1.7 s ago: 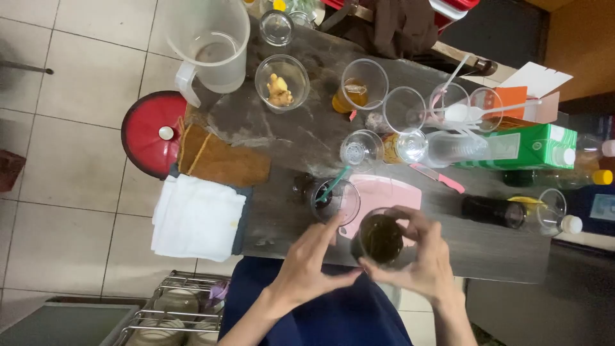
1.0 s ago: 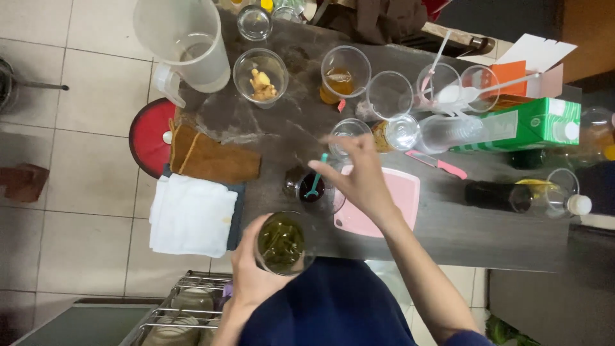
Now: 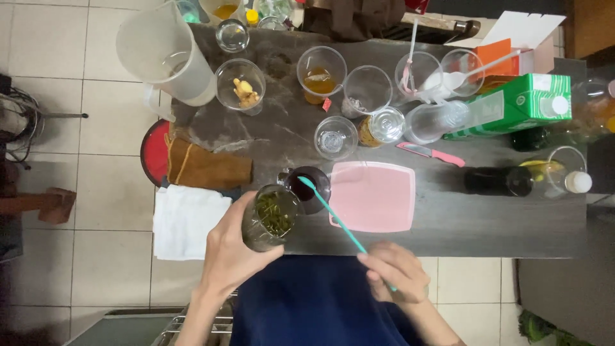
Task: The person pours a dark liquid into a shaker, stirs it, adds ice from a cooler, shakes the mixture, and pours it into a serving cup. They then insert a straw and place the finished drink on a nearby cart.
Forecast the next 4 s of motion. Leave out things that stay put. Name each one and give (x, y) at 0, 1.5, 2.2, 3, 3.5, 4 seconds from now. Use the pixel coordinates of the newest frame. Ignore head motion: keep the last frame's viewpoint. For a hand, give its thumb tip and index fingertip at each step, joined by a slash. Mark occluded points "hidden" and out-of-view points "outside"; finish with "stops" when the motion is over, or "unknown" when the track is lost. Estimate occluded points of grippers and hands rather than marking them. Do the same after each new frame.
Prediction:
glass of green tea leaves: (271, 217) (281, 215) (281, 214) (281, 214) (278, 211) (245, 213)
long teal spoon: (346, 232) (323, 234) (322, 234) (322, 236) (324, 235) (319, 197)
left hand: (278, 247)/(256, 193) (285, 243)/(265, 189) (280, 242)/(263, 190) (281, 242)/(263, 190) (280, 238)/(262, 189) (264, 228)/(229, 185)
right hand: (372, 274)/(362, 256) (337, 281)/(331, 265) (336, 283)/(332, 267) (335, 284)/(330, 269) (341, 283)/(332, 267) (327, 211)/(320, 207)

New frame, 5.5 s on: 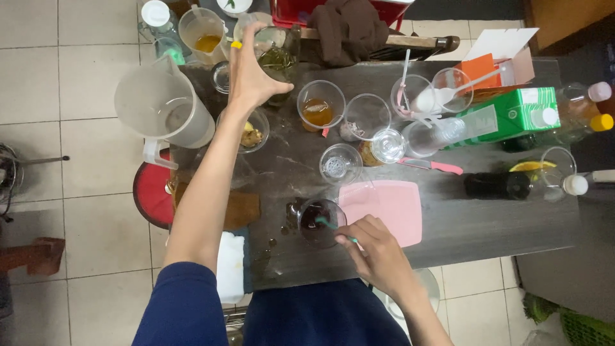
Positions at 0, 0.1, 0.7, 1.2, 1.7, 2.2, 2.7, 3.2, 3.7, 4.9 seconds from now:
glass of green tea leaves: (276, 62) (276, 64) (276, 68) (274, 72) (272, 78) stops
long teal spoon: (336, 229) (332, 228) (335, 229) (335, 235) (336, 237) (336, 227) (354, 257) (354, 262) (365, 276) (367, 285)
clear shaker cup: (321, 221) (321, 221) (321, 221) (321, 221) (321, 221) (323, 218) (325, 247) (313, 255) (303, 251) (315, 242)
left hand: (291, 87)/(266, 26) (294, 90)/(267, 30) (281, 102)/(270, 36) (284, 103)/(267, 35) (249, 165)/(248, 124) (342, 237)/(309, 194) (332, 244)/(318, 217) (323, 249)/(303, 226) (317, 249)/(288, 222) (327, 252)/(306, 217)
right hand: (338, 241)/(337, 237) (335, 242)/(333, 234) (336, 242)/(336, 239) (336, 243)/(337, 241) (338, 245)/(339, 243) (343, 239)/(340, 238) (366, 259)/(360, 265) (369, 266)/(357, 266) (403, 295)/(382, 286) (395, 307)/(381, 301)

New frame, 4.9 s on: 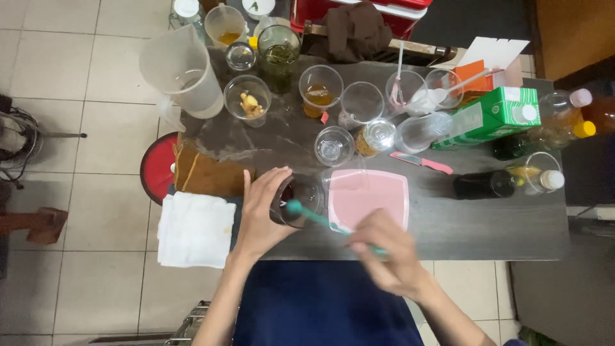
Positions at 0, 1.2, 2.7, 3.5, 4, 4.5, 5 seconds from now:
long teal spoon: (334, 227) (350, 219) (351, 228) (363, 203) (402, 176) (415, 206) (394, 205)
left hand: (307, 214)/(290, 174) (313, 213)/(286, 162) (308, 216)/(289, 161) (310, 219)/(289, 166) (303, 231)/(269, 185) (299, 238)/(267, 194) (310, 232)/(267, 196)
right hand: (357, 245)/(347, 245) (380, 236)/(366, 236) (379, 262)/(368, 254) (417, 203)/(400, 211) (451, 194)/(437, 198) (466, 211)/(450, 220) (426, 206)/(424, 222)

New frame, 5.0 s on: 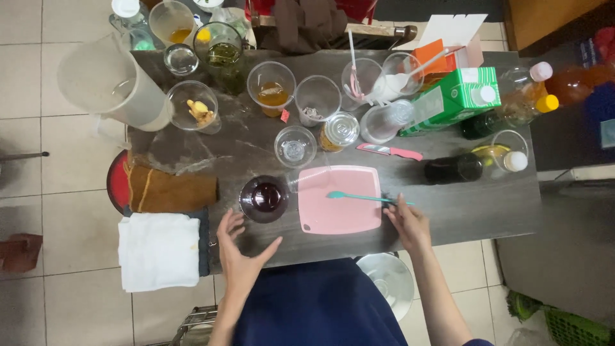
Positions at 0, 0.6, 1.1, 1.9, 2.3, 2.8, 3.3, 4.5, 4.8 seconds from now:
clear shaker cup: (263, 198) (264, 200) (248, 246) (295, 314) outside outside outside outside outside
small empty clear plastic cup: (311, 182) (313, 183) (280, 192) (274, 189) (274, 189) (274, 189) hidden hidden hidden
left hand: (279, 240)/(229, 209) (290, 215)/(238, 182) (273, 248)/(229, 224) (312, 319)/(285, 278) outside/(338, 310) outside outside outside outside
right hand: (401, 196)/(400, 212) (327, 184)/(336, 169) (296, 208)/(292, 208) (370, 269)/(376, 254) outside/(431, 339) outside outside outside outside

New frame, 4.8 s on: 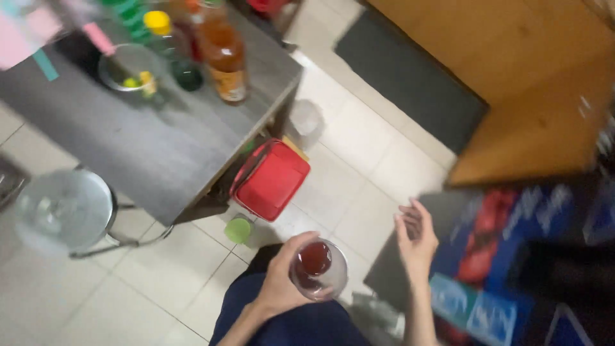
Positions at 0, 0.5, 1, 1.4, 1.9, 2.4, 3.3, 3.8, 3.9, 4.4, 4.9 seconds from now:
clear shaker cup: (318, 268) (325, 195) (293, 214) (272, 217) (281, 223) (265, 201) (268, 202) (269, 200) (267, 200) stops
red cooler lid: (271, 179) (271, 179) (271, 179) (270, 181) (249, 168) (248, 162) stops
small metal bowl: hidden hidden hidden hidden (274, 185) (279, 177) stops
left hand: (333, 289)/(315, 237) (341, 202)/(310, 177) (304, 202)/(277, 212) (280, 208)/(257, 213) (290, 218)/(268, 219) (277, 200)/(253, 201) (278, 198)/(257, 201) (279, 198)/(257, 200) (278, 198)/(257, 200) (277, 201)/(255, 202) (275, 198)/(252, 201)
right hand: (400, 217)/(412, 202) (342, 155)/(336, 149) (309, 176)/(302, 180) (295, 195)/(265, 195) (256, 162)/(248, 156) (286, 175)/(277, 174) (273, 173)/(271, 168) (274, 177)/(269, 170) (276, 178)/(273, 175) (281, 169)/(276, 168) (283, 166)/(280, 161)

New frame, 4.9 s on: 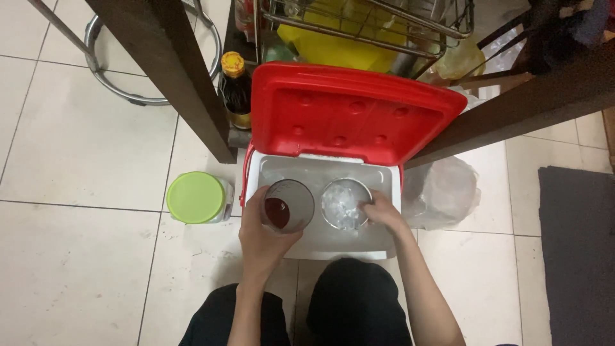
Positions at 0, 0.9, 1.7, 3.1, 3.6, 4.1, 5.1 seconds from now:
clear shaker cup: (286, 207) (321, 213) (329, 212) (311, 208) (277, 222) (217, 270) hidden
small metal bowl: (346, 204) (350, 189) (365, 188) (377, 194) (330, 201) (318, 185) (318, 185)
left hand: (303, 231)/(266, 187) (323, 236)/(308, 191) (329, 237)/(317, 192) (327, 229)/(295, 185) (300, 222)/(240, 201) (301, 278)/(154, 219) unknown
right hand: (361, 204)/(362, 193) (367, 193)/(376, 176) (374, 192)/(397, 182) (379, 208)/(385, 196) (335, 205)/(348, 193) (369, 252)/(354, 240) unknown

